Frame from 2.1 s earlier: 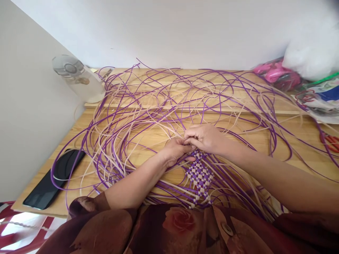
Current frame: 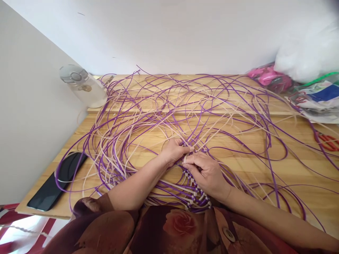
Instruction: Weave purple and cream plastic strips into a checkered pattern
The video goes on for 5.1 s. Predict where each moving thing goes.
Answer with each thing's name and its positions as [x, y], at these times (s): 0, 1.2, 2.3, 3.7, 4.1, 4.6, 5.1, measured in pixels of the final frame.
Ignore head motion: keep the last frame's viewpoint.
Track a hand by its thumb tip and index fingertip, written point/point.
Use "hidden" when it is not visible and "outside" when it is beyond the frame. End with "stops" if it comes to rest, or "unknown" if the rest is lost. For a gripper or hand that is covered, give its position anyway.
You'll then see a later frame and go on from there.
purple and cream checkered weaving: [195, 178] [196, 171] stops
cream plastic strip: [185, 159] [219, 128] hidden hidden hidden hidden hidden
purple plastic strip: hidden hidden hidden [210, 135] [210, 141] [199, 145] [203, 141]
left hand: [197, 150]/[193, 148] [199, 144]/[192, 147] [203, 154]/[198, 147] [200, 150]/[196, 146] [205, 154]/[199, 148] stops
right hand: [187, 164]/[184, 167] [226, 114]/[226, 120] [199, 143]/[193, 146] [213, 134]/[211, 126] [212, 143]/[208, 145] [193, 160]/[191, 154] [204, 138]/[194, 139]

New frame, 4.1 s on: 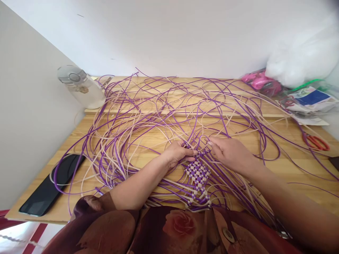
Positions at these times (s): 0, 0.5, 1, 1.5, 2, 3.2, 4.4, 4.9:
purple and cream checkered weaving: [198, 170] [197, 172] [197, 170] [196, 169] [196, 169] [194, 178] [195, 172] [195, 170]
purple plastic strip: [208, 142] [198, 146] [201, 142] [201, 147] [200, 149] [188, 155] [199, 141] [203, 147]
right hand: [210, 144]/[206, 145] [192, 160]/[190, 155] [203, 139]/[192, 140] [204, 147]/[204, 151] [206, 148]/[205, 150] [191, 166]/[187, 163] [198, 140]/[201, 145] unknown

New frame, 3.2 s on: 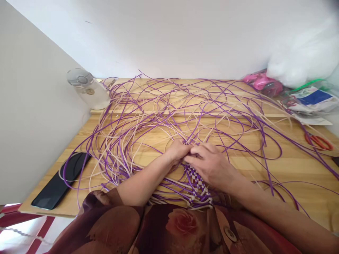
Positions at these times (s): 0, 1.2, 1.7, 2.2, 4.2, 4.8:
purple and cream checkered weaving: [196, 176] [197, 170] stops
purple plastic strip: [191, 154] [201, 140] [205, 146] [208, 153] hidden [194, 141]
right hand: [194, 164]/[189, 161] [200, 139]/[203, 144] unknown

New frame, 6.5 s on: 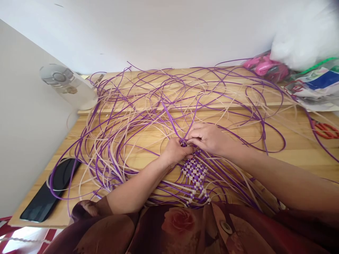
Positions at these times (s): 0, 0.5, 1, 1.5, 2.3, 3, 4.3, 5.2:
purple and cream checkered weaving: [194, 169] [195, 170] [196, 170] [193, 176] [190, 176] [193, 174] [194, 168] [195, 169]
purple plastic strip: [179, 137] [172, 138] [185, 138] [184, 152] [187, 158] [190, 153] [207, 131] hidden
left hand: [199, 150]/[195, 148] [200, 149]/[193, 143] [198, 144]/[192, 143] [195, 144]/[189, 145] [195, 141]/[188, 143] [194, 145]/[191, 146] [195, 135]/[192, 145] [203, 150]/[193, 153]
right hand: [189, 140]/[188, 144] [184, 136]/[184, 141] [192, 133]/[189, 134] [188, 162]/[186, 161] [189, 164]/[187, 167] [189, 157]/[190, 160] [207, 128]/[206, 134] [202, 145]/[196, 142]

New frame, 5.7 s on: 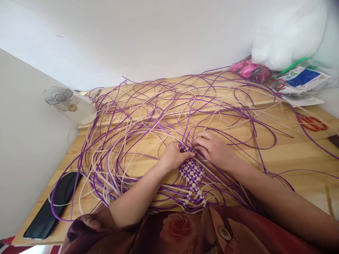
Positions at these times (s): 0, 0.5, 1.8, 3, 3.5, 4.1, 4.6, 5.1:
cream plastic strip: hidden [201, 137] [196, 149] [222, 131] [205, 140] [190, 147] [192, 143] [198, 144]
right hand: [198, 146]/[194, 147] [205, 135]/[202, 137] [195, 155]/[192, 155] [226, 122]/[234, 134] unknown

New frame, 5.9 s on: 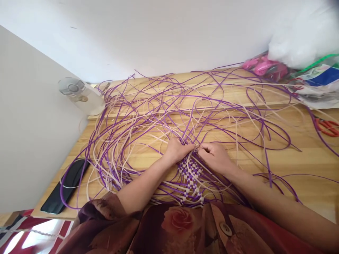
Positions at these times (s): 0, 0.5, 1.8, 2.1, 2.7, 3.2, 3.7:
cream plastic strip: [197, 148] [193, 152] [191, 156] [193, 156] [206, 148] [202, 153] [197, 150]
left hand: [195, 145]/[190, 149] [195, 145]/[192, 148] [194, 147]/[191, 149] [196, 148]/[192, 148] stops
right hand: [199, 149]/[203, 157] [198, 152]/[200, 154] [196, 156]/[194, 153] [196, 158]/[193, 160] [196, 147]/[200, 149] [209, 164]/[205, 161] [200, 152]/[201, 155]

